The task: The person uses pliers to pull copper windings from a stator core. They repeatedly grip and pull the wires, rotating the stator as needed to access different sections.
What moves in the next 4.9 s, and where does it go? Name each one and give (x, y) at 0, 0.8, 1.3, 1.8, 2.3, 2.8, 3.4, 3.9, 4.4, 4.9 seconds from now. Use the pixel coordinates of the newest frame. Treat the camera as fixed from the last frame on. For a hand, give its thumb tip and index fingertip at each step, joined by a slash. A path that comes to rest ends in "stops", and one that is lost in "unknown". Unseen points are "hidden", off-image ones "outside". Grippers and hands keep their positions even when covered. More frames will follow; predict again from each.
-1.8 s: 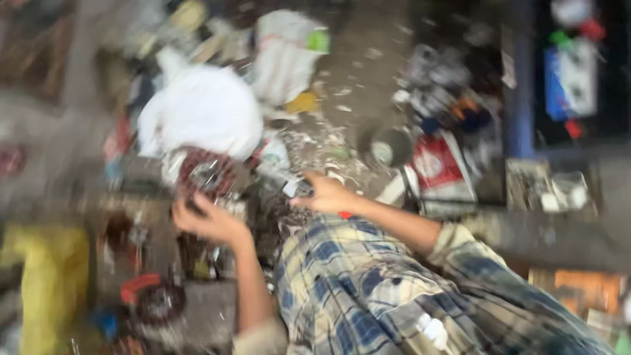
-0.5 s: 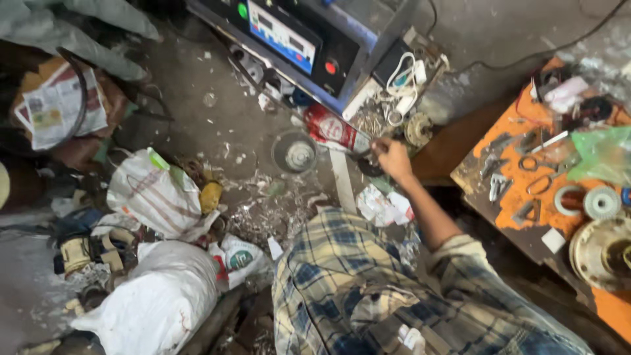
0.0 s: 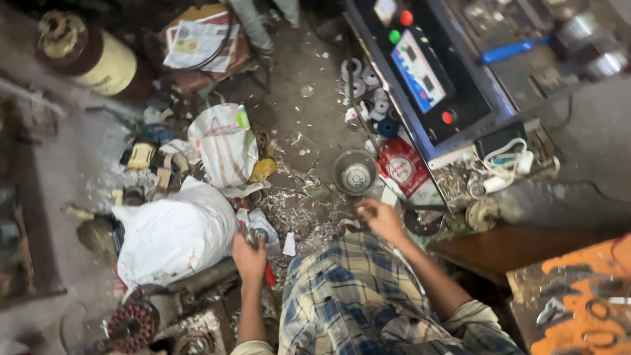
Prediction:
red and black handled cutting pliers: (255, 244) (233, 246) (210, 290) (203, 279) (197, 275) (196, 279) (210, 269) (178, 278) (193, 267) (196, 279)
round stator with dark copper windings: (132, 326) (132, 326) (144, 295) (143, 292) (141, 294) (141, 296) (140, 298) (141, 297) (139, 299) (142, 308)
left hand: (265, 234)/(247, 232) (168, 314)/(163, 307) (108, 306)/(108, 309) (110, 295)/(118, 295) (108, 296)/(115, 295) (107, 297)/(115, 297) (106, 300)/(114, 301) (106, 300)/(113, 300) (109, 303)/(110, 303) (111, 309)/(117, 311)
right hand: (358, 210)/(357, 205) (246, 270)/(236, 253) (220, 302)/(224, 294) (207, 283)/(221, 285) (206, 282)/(211, 281) (203, 286)/(210, 285) (220, 278)/(229, 270) (176, 282)/(196, 284) (188, 278)/(202, 270) (192, 291)/(206, 285)

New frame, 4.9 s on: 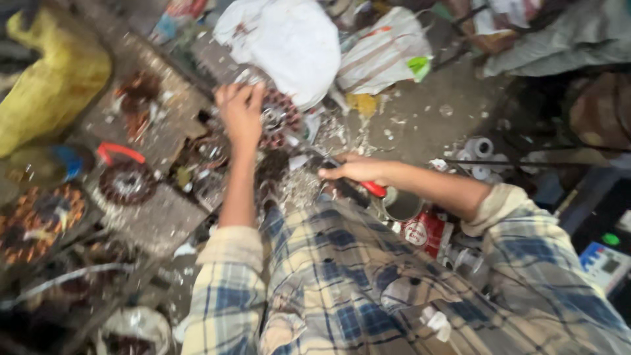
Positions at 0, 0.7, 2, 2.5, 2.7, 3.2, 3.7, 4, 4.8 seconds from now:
red and black handled cutting pliers: (333, 170) (330, 154) (318, 175) (319, 172) (321, 173) (327, 175) (333, 166) (337, 161) (328, 161)
left hand: (262, 86)/(255, 90) (269, 80)/(264, 83) (271, 85)/(267, 86) (271, 83)/(267, 85) (271, 83)/(267, 84) (270, 83)/(265, 84) (272, 84)/(267, 86) stops
right hand: (323, 174)/(329, 180) (324, 168)/(335, 170) (318, 188)/(309, 187) (310, 186)/(318, 186) (316, 187)/(317, 188) (324, 191)/(327, 190) (331, 181)/(329, 188) (332, 172)/(336, 176) (322, 177)/(336, 180)

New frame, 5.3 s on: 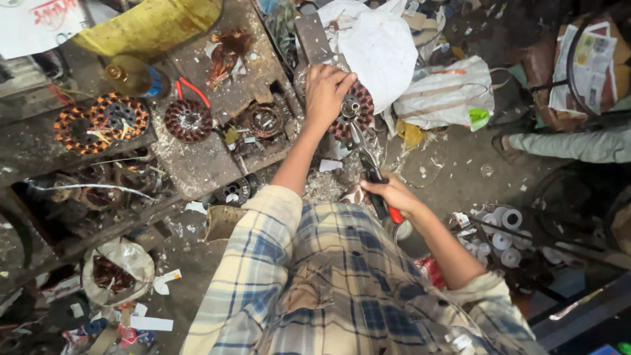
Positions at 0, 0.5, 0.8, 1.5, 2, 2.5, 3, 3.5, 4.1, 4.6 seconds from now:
red and black handled cutting pliers: (372, 170) (374, 190) (367, 185) (365, 183) (369, 182) (372, 185) (386, 171) (383, 171) (381, 171) (389, 177)
right hand: (361, 185)/(362, 187) (366, 202)/(359, 200) (363, 198)/(351, 194) (359, 189)/(357, 192) (360, 187)/(360, 193) (364, 196)/(367, 191) (381, 181)/(375, 191) (377, 178)/(382, 187) (370, 178)/(381, 186) (382, 191)/(377, 193)

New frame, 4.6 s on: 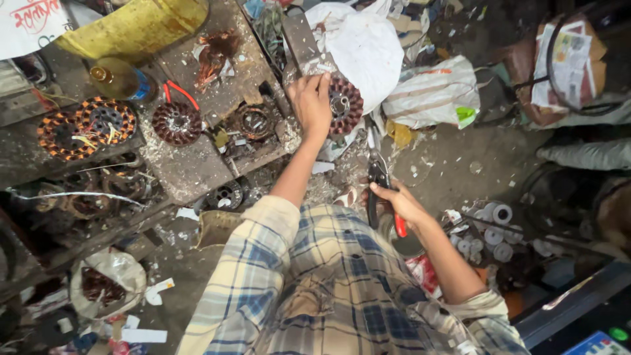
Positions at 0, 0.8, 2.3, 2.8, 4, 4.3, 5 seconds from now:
red and black handled cutting pliers: (379, 173) (362, 176) (368, 175) (372, 164) (375, 178) (361, 180) (347, 174)
left hand: (327, 75)/(323, 74) (341, 77)/(335, 79) (339, 73)/(334, 76) (337, 73)/(331, 75) (328, 74)/(322, 72) (338, 75)/(332, 74) (338, 76)/(332, 77)
right hand: (372, 186)/(367, 189) (357, 186)/(350, 188) (359, 181)/(362, 185) (366, 172)/(368, 174) (369, 192)/(361, 187) (357, 193)/(345, 191) (335, 180)/(340, 182)

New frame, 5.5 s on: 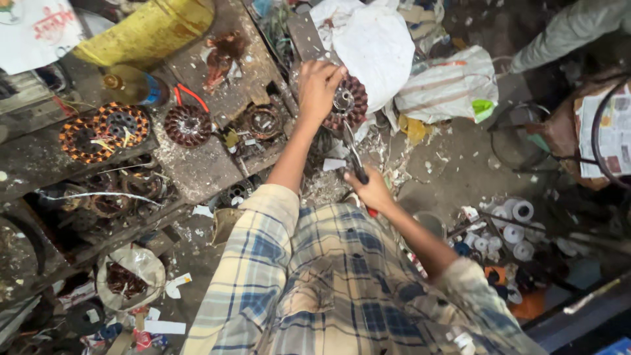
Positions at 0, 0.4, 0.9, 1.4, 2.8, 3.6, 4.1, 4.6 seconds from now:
red and black handled cutting pliers: (358, 167) (371, 171) (380, 162) (377, 164) (373, 181) (364, 171) (363, 170) (375, 173)
left hand: (344, 71)/(339, 74) (345, 71)/(339, 70) (345, 73)/(340, 72) (346, 70)/(342, 69) (333, 70)/(324, 69) (339, 70)/(335, 71) stops
right hand: (347, 178)/(356, 180) (361, 181)/(367, 182) (372, 174)/(370, 183) (368, 172)/(375, 178) (368, 194)/(361, 190) (357, 179)/(357, 182) (355, 177)/(356, 177) (364, 184)/(368, 185)

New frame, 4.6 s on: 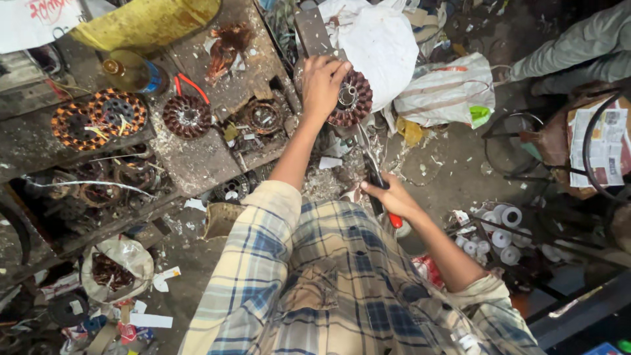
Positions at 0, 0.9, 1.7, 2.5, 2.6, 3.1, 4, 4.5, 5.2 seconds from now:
red and black handled cutting pliers: (375, 175) (383, 160) (377, 160) (367, 177) (364, 173) (359, 170) (341, 162) (371, 173) (374, 160)
right hand: (364, 185)/(367, 186) (375, 168)/(380, 174) (368, 168)/(380, 176) (362, 188)/(354, 186) (359, 186)/(349, 182) (351, 177)/(351, 180) (331, 171)/(341, 168) (360, 187)/(361, 188) (367, 167)/(369, 171)

